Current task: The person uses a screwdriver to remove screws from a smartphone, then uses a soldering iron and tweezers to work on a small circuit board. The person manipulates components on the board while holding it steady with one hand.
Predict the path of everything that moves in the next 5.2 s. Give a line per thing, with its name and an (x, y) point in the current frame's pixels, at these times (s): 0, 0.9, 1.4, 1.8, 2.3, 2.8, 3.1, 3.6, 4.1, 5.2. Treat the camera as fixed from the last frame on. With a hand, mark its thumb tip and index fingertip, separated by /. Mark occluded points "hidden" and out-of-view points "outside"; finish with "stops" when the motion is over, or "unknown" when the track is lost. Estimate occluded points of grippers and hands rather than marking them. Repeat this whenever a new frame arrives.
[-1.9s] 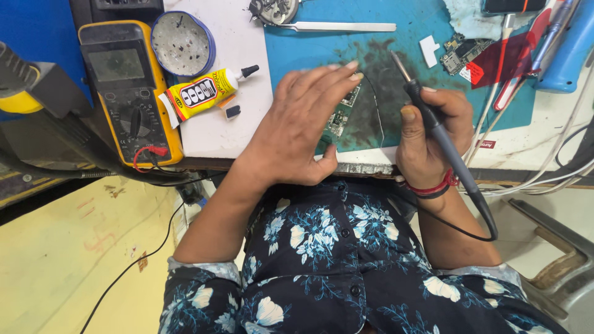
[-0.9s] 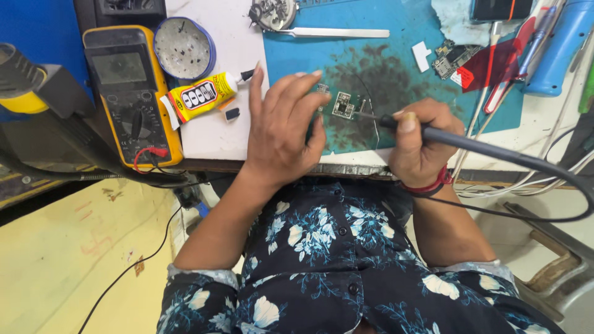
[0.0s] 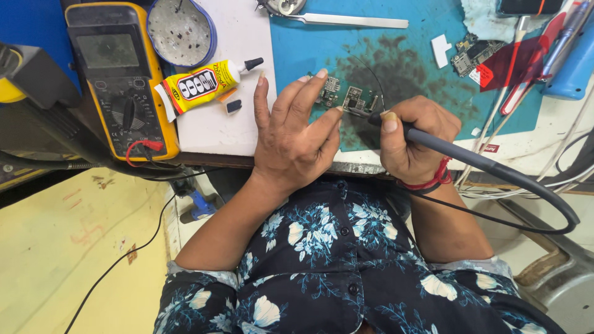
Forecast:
grey soldering iron: (418, 136) (419, 139) (419, 139) (421, 140) (421, 141) (421, 138) (420, 137) (425, 152) stops
right hand: (388, 111)/(396, 118) (389, 114)/(395, 120) (387, 114)/(397, 120) (388, 113)/(398, 120) (387, 113)/(396, 120) (387, 113)/(396, 119) (389, 113)/(395, 120) (387, 126)/(399, 125) (381, 126)/(396, 125) (381, 124)/(395, 125)

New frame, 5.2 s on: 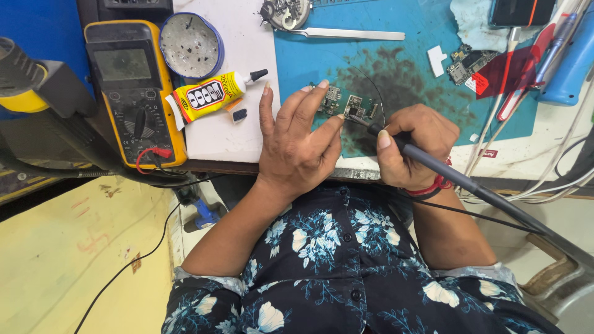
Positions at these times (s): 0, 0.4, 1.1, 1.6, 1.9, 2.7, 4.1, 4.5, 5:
grey soldering iron: (420, 156) (422, 157) (448, 143) (466, 144) (469, 147) (452, 142) (450, 135) (447, 159) (432, 152)
metal tweezers: (345, 33) (345, 33) (345, 33) (373, 29) (334, 47) (164, 86) (180, 109) (308, 116) (305, 110)
left hand: (339, 131)/(338, 119) (337, 132)/(338, 119) (335, 132)/(335, 118) (350, 47)/(362, 9) (330, 61)/(342, 20) (180, 72)/(170, 64) (210, 95)/(195, 94) (331, 116)/(318, 108) (327, 109)/(316, 101)
right hand: (381, 130)/(395, 131) (382, 130)/(396, 130) (429, 121)/(439, 108) (448, 120)/(455, 103) (453, 128)/(461, 108) (435, 121)/(438, 107) (421, 113)/(435, 94) (413, 133)/(415, 127) (394, 124)/(401, 129)

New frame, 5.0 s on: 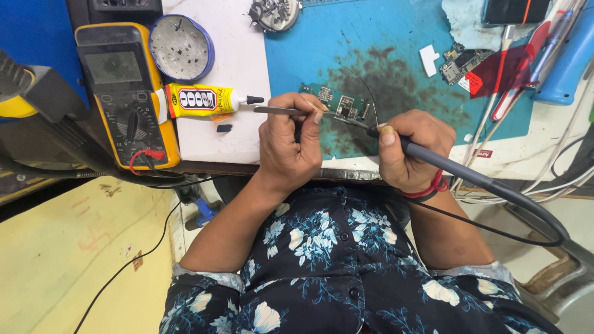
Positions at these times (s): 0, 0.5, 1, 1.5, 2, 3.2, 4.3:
grey soldering iron: (422, 153) (414, 151) (413, 153) (412, 154) stops
right hand: (385, 125)/(392, 131) (374, 121)/(384, 129) (374, 123)/(382, 131) (372, 126)/(382, 132) stops

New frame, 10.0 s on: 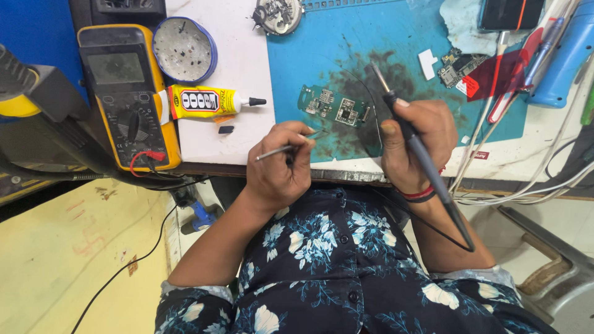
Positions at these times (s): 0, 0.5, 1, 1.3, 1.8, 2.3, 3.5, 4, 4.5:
grey soldering iron: (416, 146) (418, 164) (410, 161) (409, 161) (409, 163) (415, 164) (410, 165) (407, 163) (406, 162)
metal tweezers: (290, 147) (298, 122) stops
left hand: (313, 140)/(297, 134) (323, 123)/(307, 112) stops
right hand: (379, 124)/(401, 107) (380, 139)/(390, 140) (373, 134)/(383, 138) (372, 136)/(383, 138) (373, 137)/(383, 137) (378, 134)/(385, 133) (376, 141)/(382, 138) (373, 138)/(382, 137) (372, 136)/(381, 138)

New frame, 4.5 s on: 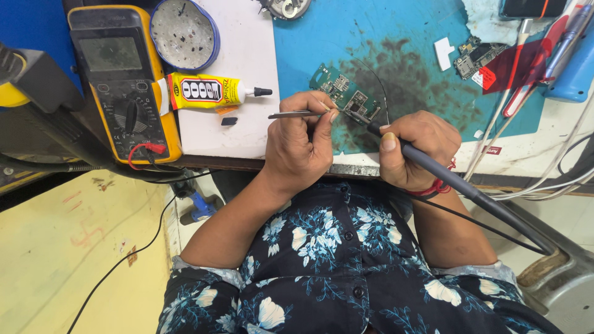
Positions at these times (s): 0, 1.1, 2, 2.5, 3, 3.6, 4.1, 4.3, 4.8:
grey soldering iron: (420, 158) (410, 175) (410, 169) stops
right hand: (384, 129)/(394, 132) (376, 141)/(390, 139) (375, 138)/(389, 136) stops

